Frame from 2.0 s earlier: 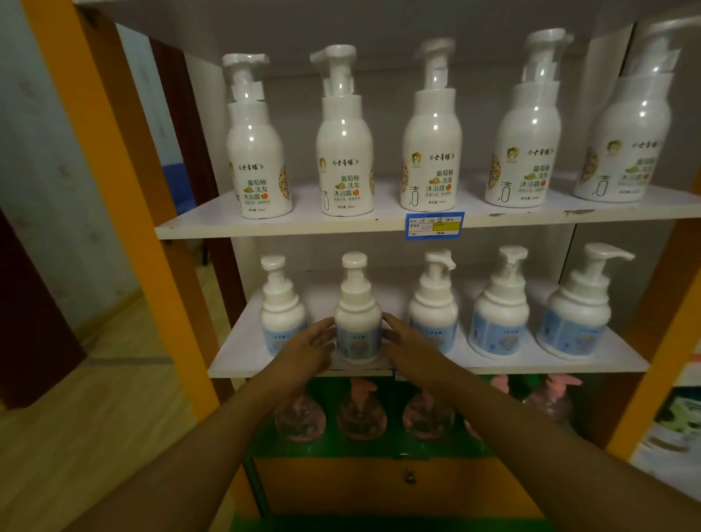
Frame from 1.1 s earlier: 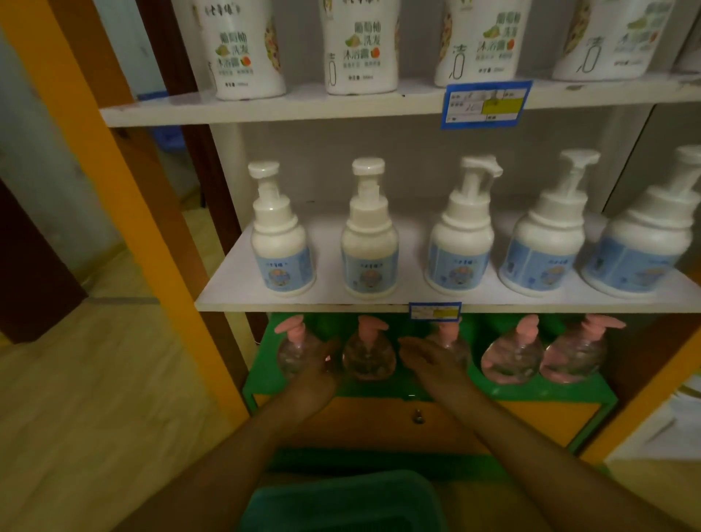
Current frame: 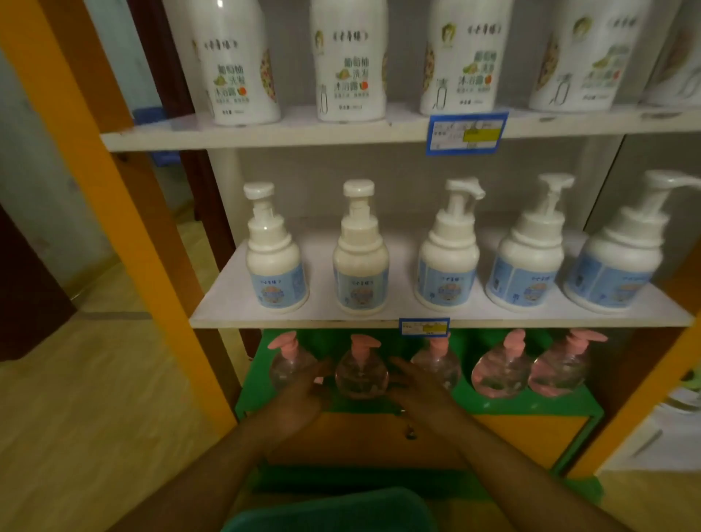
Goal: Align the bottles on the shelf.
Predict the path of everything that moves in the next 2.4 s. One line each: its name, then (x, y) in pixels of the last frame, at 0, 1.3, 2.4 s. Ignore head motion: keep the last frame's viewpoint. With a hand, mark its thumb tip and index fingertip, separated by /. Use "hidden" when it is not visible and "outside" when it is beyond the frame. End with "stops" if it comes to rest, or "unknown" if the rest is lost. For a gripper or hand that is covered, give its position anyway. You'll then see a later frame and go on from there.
clear pink pump bottle: (361, 372) hidden (436, 370)
tall white pump bottle with fruit label: (464, 49) (453, 53) (486, 15)
left hand: (327, 396)/(342, 368) (484, 104)/(463, 45) (447, 169)/(473, 152)
right hand: (378, 385)/(377, 362) (495, 101)/(488, 32) (590, 107)/(569, 91)

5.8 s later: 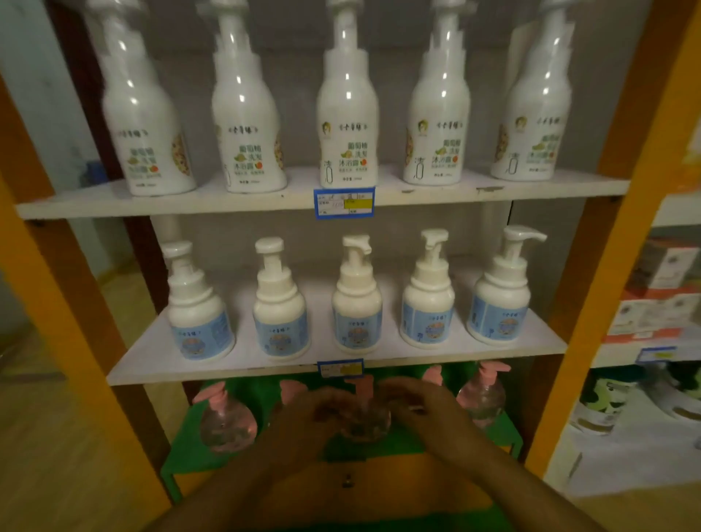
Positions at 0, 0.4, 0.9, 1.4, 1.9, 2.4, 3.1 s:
left hand: (342, 422)/(365, 410) (367, 228)/(393, 203) (433, 180)/(437, 125) (439, 193)/(443, 133) (439, 192)/(439, 138) (407, 288)/(413, 262) (428, 328)/(426, 293)
right hand: (390, 404)/(374, 384) (436, 212)/(420, 194) (471, 150)/(477, 120) (474, 169)/(461, 128) (471, 175)/(458, 136) (503, 265)/(492, 225) (445, 330)/(440, 289)

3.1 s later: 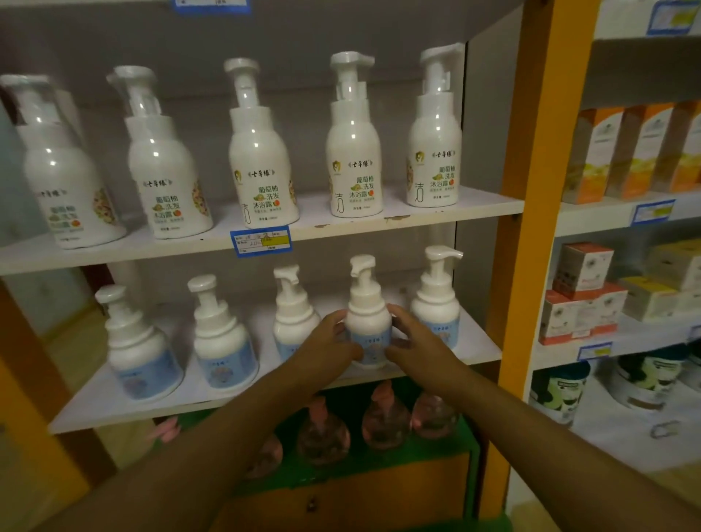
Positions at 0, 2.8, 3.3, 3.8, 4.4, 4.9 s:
right hand: (380, 350)/(375, 310) (408, 425)/(393, 405) (427, 254)/(410, 232) (475, 113)/(469, 101) (465, 172)/(456, 145) (473, 180)/(467, 139)

